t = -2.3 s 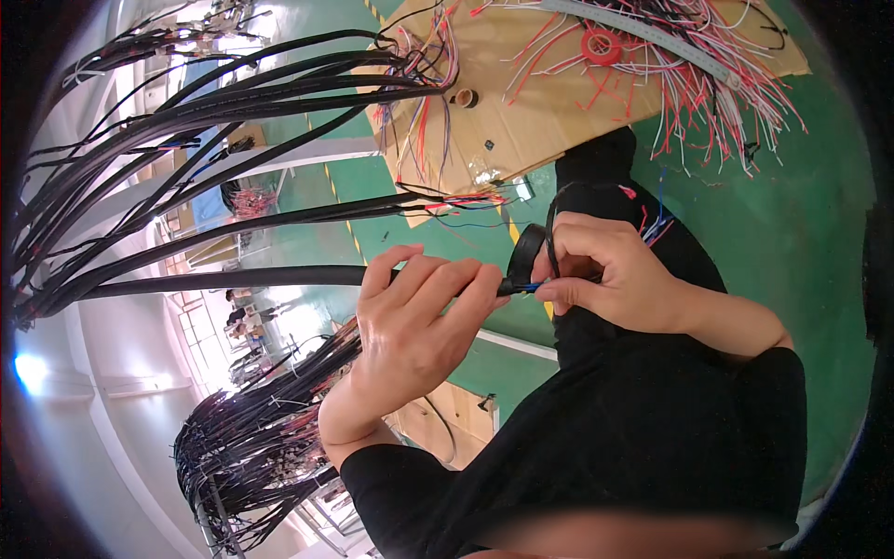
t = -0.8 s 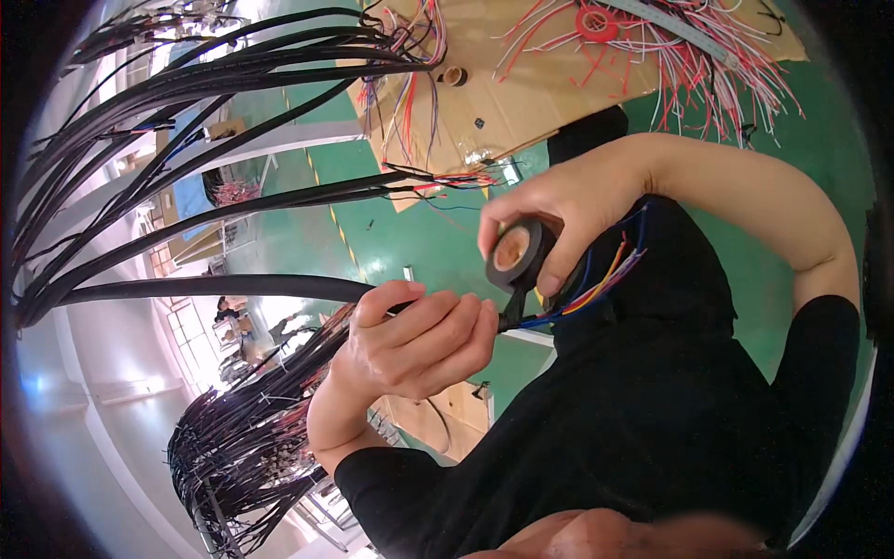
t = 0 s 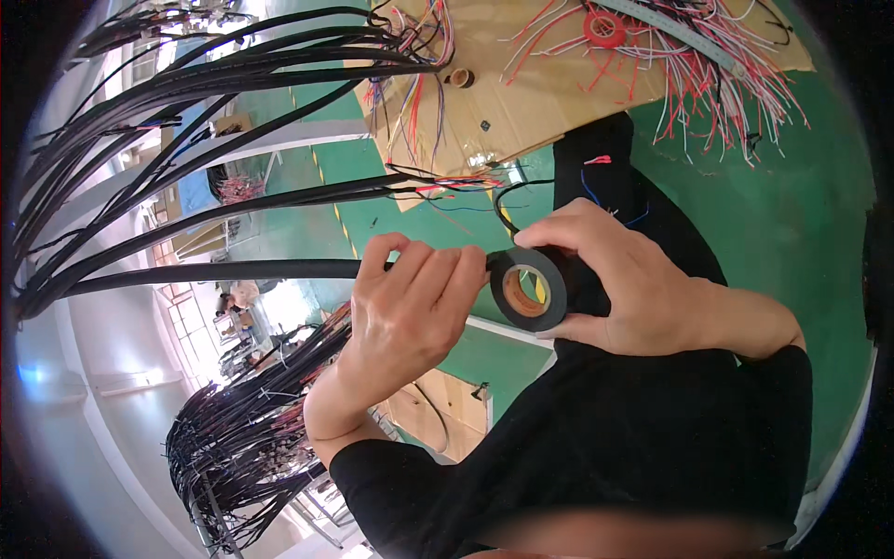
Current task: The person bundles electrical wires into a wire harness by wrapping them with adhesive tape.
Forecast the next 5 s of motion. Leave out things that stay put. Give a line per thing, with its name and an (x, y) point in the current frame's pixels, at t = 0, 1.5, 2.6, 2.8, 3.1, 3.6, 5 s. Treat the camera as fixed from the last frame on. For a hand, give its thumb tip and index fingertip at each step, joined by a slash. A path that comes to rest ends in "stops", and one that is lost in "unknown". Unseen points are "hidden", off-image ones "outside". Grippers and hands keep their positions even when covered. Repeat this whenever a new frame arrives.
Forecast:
black-sleeved wire harness with coloured wires: (335, 268) (329, 249) (313, 241) (314, 204) (325, 197) (343, 190) (475, 319)
black tape roll: (531, 289) (513, 237) (508, 221) (504, 193) (495, 180) (507, 171) (502, 331)
left hand: (474, 271)/(468, 256) (458, 229)/(455, 207) (470, 231)/(460, 197) (460, 206)/(450, 183) (456, 205)/(448, 181) (531, 239)/(514, 224) (534, 345)/(538, 341)
right hand: (554, 323)/(523, 251) (516, 260)/(491, 178) (511, 262)/(485, 173) (518, 242)/(507, 165) (562, 190)/(556, 169) (563, 187)/(562, 176) (544, 353)/(560, 341)

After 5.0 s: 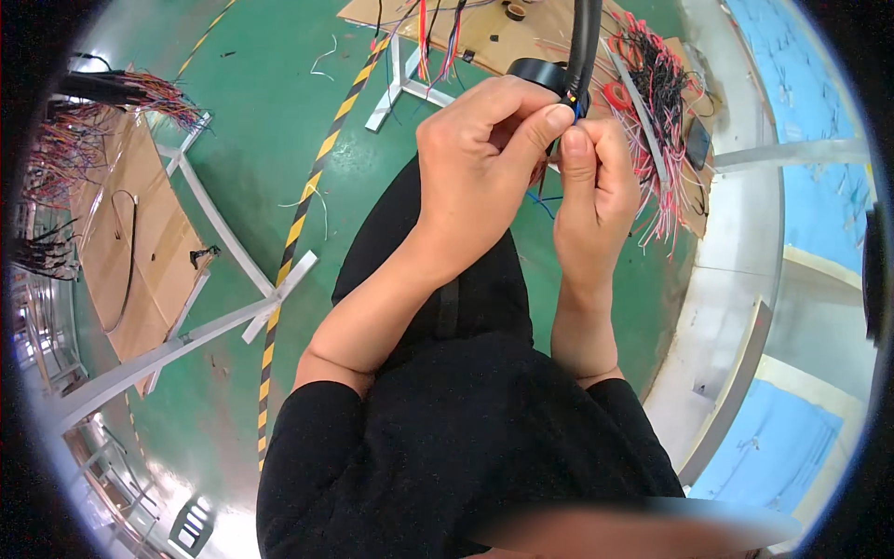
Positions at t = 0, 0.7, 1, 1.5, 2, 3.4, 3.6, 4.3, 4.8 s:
black-sleeved wire harness with coloured wires: (587, 35) (581, 37) outside outside outside outside outside outside outside
black tape roll: (539, 77) (552, 110) (622, 138) (668, 121) (641, 76) (598, 29) (593, 28) (597, 34) (609, 39)
steel ruler: (640, 112) (640, 112) (640, 112) (640, 112) (640, 112) (642, 121) (651, 114) (666, 93) (694, 99)
left hand: (558, 115)/(550, 121) (561, 48)/(618, 44) (595, 45)/(628, 44) (621, 71)/(642, 47) (602, 31)/(600, 16) outside outside outside outside
right hand: (568, 128)/(560, 144) (595, 126)/(581, 136) (663, 147)/(641, 160) (678, 131)/(691, 123) (671, 90)/(667, 76) (642, 128)/(645, 128) (642, 121)/(646, 117) (682, 146)/(675, 128) (683, 155)/(682, 130)

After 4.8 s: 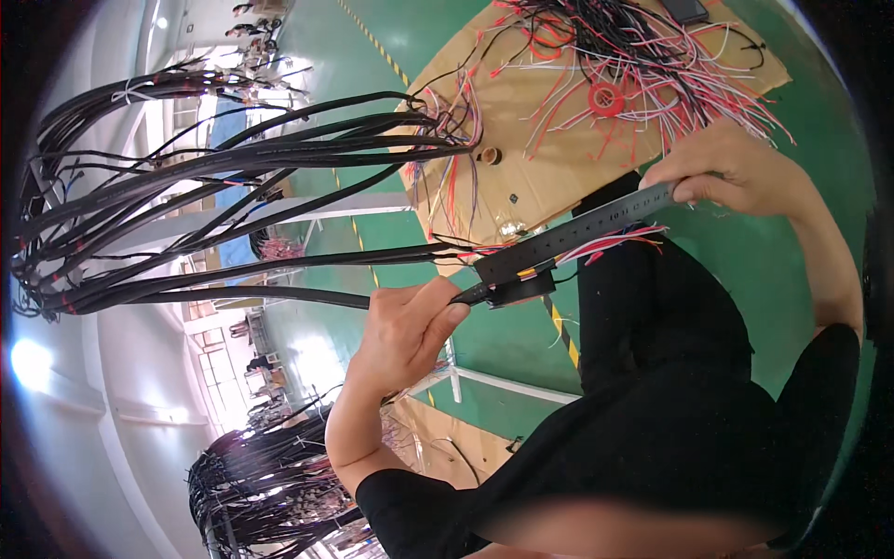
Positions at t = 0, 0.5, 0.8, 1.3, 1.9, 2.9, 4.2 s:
black-sleeved wire harness with coloured wires: (352, 300) (349, 308) (348, 309) (348, 307) (347, 304) (373, 317) (372, 307)
black tape roll: (521, 288) (517, 295) (515, 297) (515, 287) (514, 272) (556, 295) (553, 282)
steel ruler: (608, 221) (609, 222) (602, 228) (588, 225) (642, 82) stops
right hand: (680, 199)/(651, 186) (682, 201)/(650, 187) (675, 204)/(640, 192) (669, 202)/(630, 190) (560, 234)/(545, 195) (578, 281)/(556, 261) (592, 264)/(578, 265)

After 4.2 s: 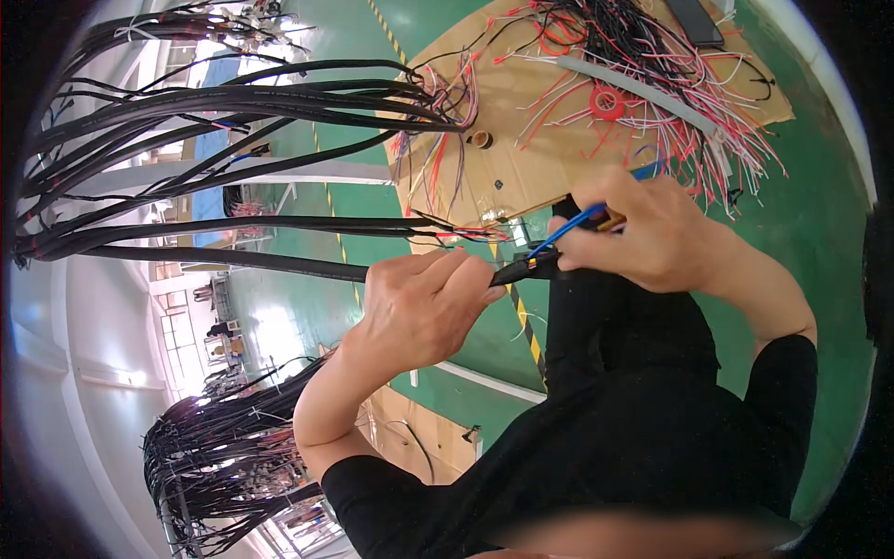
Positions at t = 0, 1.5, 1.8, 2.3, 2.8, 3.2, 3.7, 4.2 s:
black-sleeved wire harness with coloured wires: (349, 273) (356, 279) (354, 284) (362, 278) (372, 290) (359, 286) (348, 270) (348, 262)
black tape roll: (538, 266) (539, 278) (531, 275) (558, 292) (575, 299) (547, 273) (518, 241) (522, 242)
steel ruler: (645, 92) (645, 92) (645, 92) (645, 92) (645, 92) (645, 92) (642, 89) (622, 74)
left hand: (490, 291)/(469, 283) (501, 312)/(480, 292) (495, 306)/(473, 290) (508, 304)/(486, 295) (524, 317)/(518, 299) (500, 294)/(481, 289) (470, 264)/(462, 256) (472, 253)/(452, 259)
right hand: (579, 252)/(566, 251) (570, 280)/(550, 284) (555, 287)/(541, 281) (581, 288)/(570, 283) (596, 290)/(576, 293) (582, 286)/(559, 259) (663, 96)/(655, 81) (636, 83)/(635, 76)

